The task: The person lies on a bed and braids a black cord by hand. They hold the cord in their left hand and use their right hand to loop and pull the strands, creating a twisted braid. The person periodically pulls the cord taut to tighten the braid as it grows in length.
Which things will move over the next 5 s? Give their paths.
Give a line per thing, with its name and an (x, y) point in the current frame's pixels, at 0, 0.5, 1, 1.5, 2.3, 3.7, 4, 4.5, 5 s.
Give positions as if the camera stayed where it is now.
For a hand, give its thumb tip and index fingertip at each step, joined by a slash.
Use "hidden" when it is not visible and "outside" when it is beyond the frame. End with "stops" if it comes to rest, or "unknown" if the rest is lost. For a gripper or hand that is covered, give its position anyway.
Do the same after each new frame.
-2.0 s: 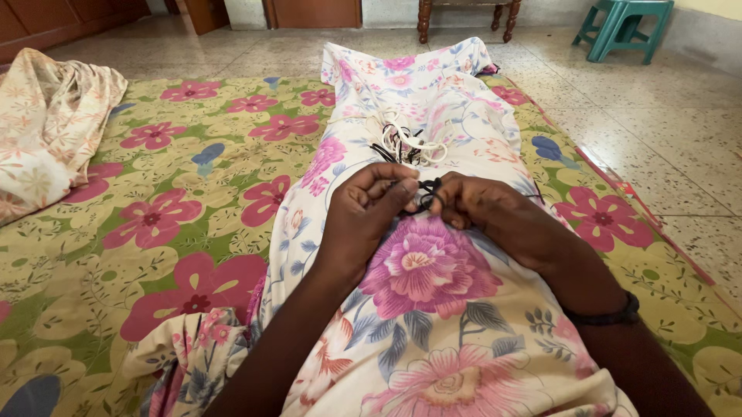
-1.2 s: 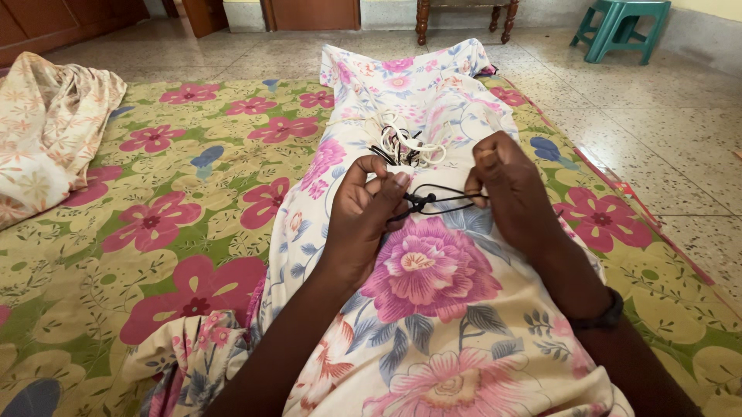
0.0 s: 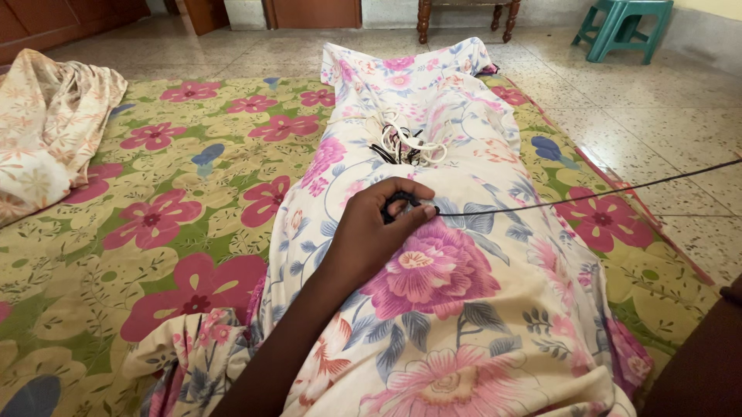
black braided cord: (408, 205) (405, 200) (406, 196) (416, 209) (429, 216) (445, 222) (427, 208) (418, 199) (399, 183)
left hand: (432, 214)/(429, 200) (424, 199)/(419, 200) (415, 190)/(412, 193) (428, 201)/(416, 211) (438, 209)/(426, 222) (455, 244)/(451, 232) (444, 222)/(431, 216) (428, 210)/(421, 213) (408, 184)/(410, 187)
right hand: (654, 203)/(677, 203) (505, 203)/(488, 182) (435, 225)/(444, 214) (448, 209)/(455, 199) (452, 193)/(472, 196) (445, 193)/(462, 213) (445, 199)/(446, 220) (438, 215)/(453, 235) (422, 243)/(416, 218)

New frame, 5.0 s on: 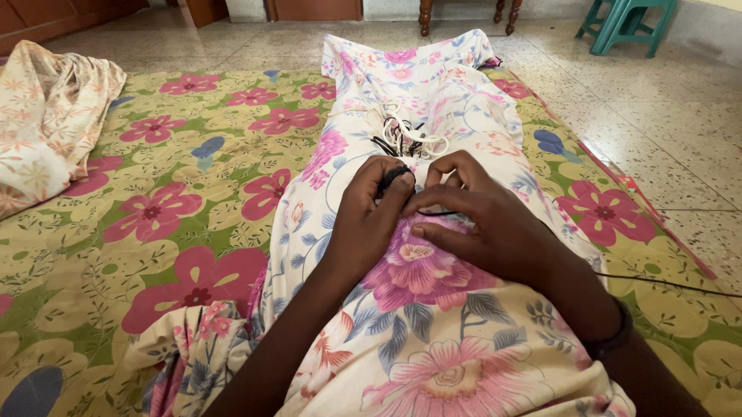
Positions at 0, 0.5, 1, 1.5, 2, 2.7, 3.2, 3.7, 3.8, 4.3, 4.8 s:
black braided cord: (397, 177) (395, 176) (391, 181) (398, 186) (400, 197) (407, 201) (415, 214) (423, 199) (424, 201) (435, 207) (440, 214)
left hand: (406, 178)/(407, 181) (406, 177)/(405, 188) (405, 185)/(389, 197) (410, 189)/(376, 175) (406, 192)/(400, 180) (419, 203)/(414, 186) (420, 192)/(424, 186) (434, 201)/(436, 193) (437, 209)/(435, 197) (446, 218)/(453, 212) (456, 223)/(458, 217)
right hand: (420, 238)/(414, 212) (421, 219)/(414, 196) (421, 223)/(418, 202) (423, 221)/(422, 207) (424, 224)/(419, 206) (427, 226)/(425, 202) (435, 214)/(436, 199) (456, 195)/(451, 202) (463, 193)/(457, 203) (483, 151)/(481, 194) (508, 166)/(516, 183)

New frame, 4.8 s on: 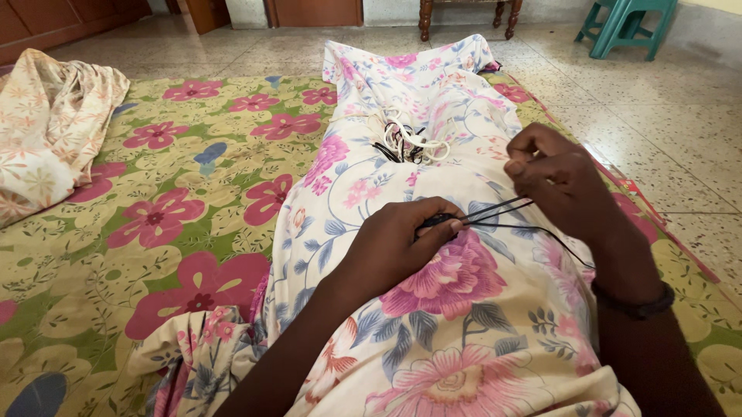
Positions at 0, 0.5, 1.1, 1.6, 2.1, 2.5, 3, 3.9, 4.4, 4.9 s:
black braided cord: (442, 218) (456, 220) (464, 221) (466, 224) (469, 228) (429, 215) stops
left hand: (459, 226)/(460, 221) (467, 229)/(470, 224) (472, 230)/(477, 225) (472, 231)/(478, 227) (477, 235)/(485, 230) (438, 221)/(436, 218) (437, 217)/(436, 221) (434, 215)/(436, 218) (429, 203)/(437, 208) (427, 193)/(440, 202)
right hand: (510, 170)/(518, 187) (570, 148)/(574, 168) (667, 115)/(664, 135) (694, 132)/(691, 153) (688, 151)/(688, 165) (694, 160)/(694, 169) (491, 227)/(494, 215) (595, 150)/(609, 133) (450, 209)/(459, 206) (451, 229)/(448, 210)

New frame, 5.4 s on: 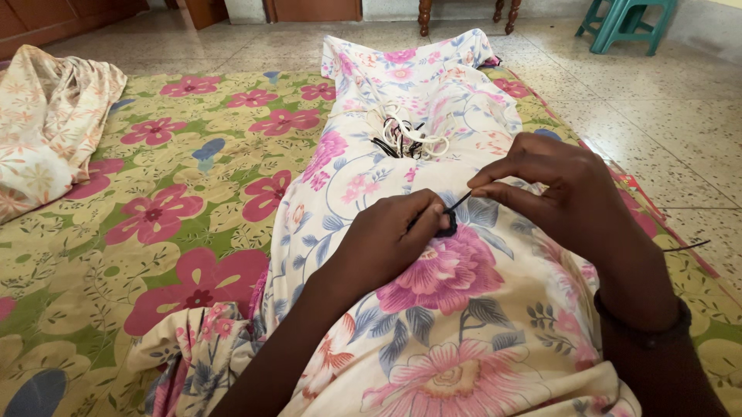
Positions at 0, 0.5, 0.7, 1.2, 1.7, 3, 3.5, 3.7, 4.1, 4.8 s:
black braided cord: (446, 222) (445, 221) (441, 214) (431, 200) (416, 188) (433, 187) (419, 191) (417, 193) (417, 200) (409, 192)
left hand: (438, 212)/(438, 221) (456, 232)/(452, 218) (452, 226)/(446, 209) (439, 209)/(424, 199) (425, 194)/(412, 186) (415, 194)/(420, 178) (404, 191)/(410, 173) (410, 193)/(411, 176) (408, 179)/(414, 163) (425, 199)/(429, 185)
right hand: (482, 199)/(479, 182) (472, 194)/(468, 178) (465, 197)/(459, 187) (454, 205)/(446, 197) (441, 206)/(439, 189) (451, 193)/(464, 186) (437, 215)/(430, 197) (429, 223)/(434, 208) (435, 212)/(437, 208) (459, 173)/(448, 189)

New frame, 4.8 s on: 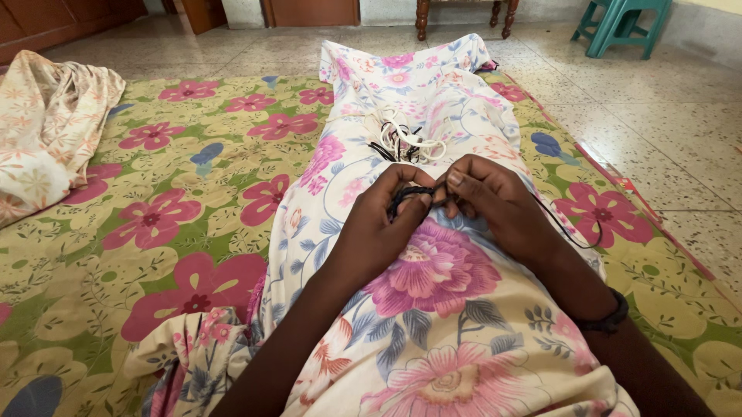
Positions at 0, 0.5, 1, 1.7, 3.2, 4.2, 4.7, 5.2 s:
black braided cord: (408, 195) (422, 198) (420, 196) (421, 200) (424, 210) (426, 214) stops
left hand: (425, 202)/(428, 188) (427, 204)/(433, 197) (430, 201)/(430, 201) (432, 206)/(432, 206) (431, 217)/(426, 226) (434, 220)/(435, 226) stops
right hand: (458, 176)/(447, 192) (465, 170)/(456, 202) (472, 164)/(468, 184) (485, 164)/(486, 180) (531, 142)/(526, 129) (627, 159)/(614, 192) (621, 142)/(608, 178) (661, 131)/(652, 174)

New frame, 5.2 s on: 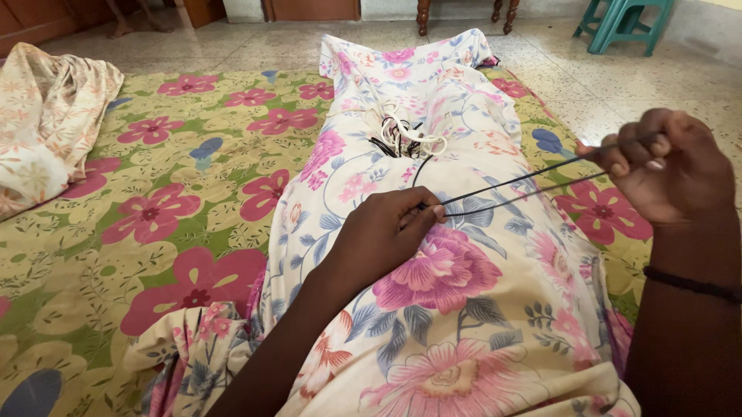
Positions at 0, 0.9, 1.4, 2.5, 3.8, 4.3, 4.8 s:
black braided cord: (431, 206) (431, 207) (434, 206) (425, 211) (424, 194) (417, 212) (416, 212)
left hand: (440, 213)/(438, 218) (438, 212)/(441, 215) (436, 212)/(437, 218) (423, 198)/(431, 195) (429, 205)/(436, 181) (417, 196)/(424, 187) (426, 204)/(428, 192)
right hand: (667, 125)/(658, 169) (715, 99)/(688, 158) (605, 154)/(608, 156) (451, 188)/(450, 179) (441, 207)/(444, 195) (438, 222)/(433, 205) (431, 237)/(424, 221)

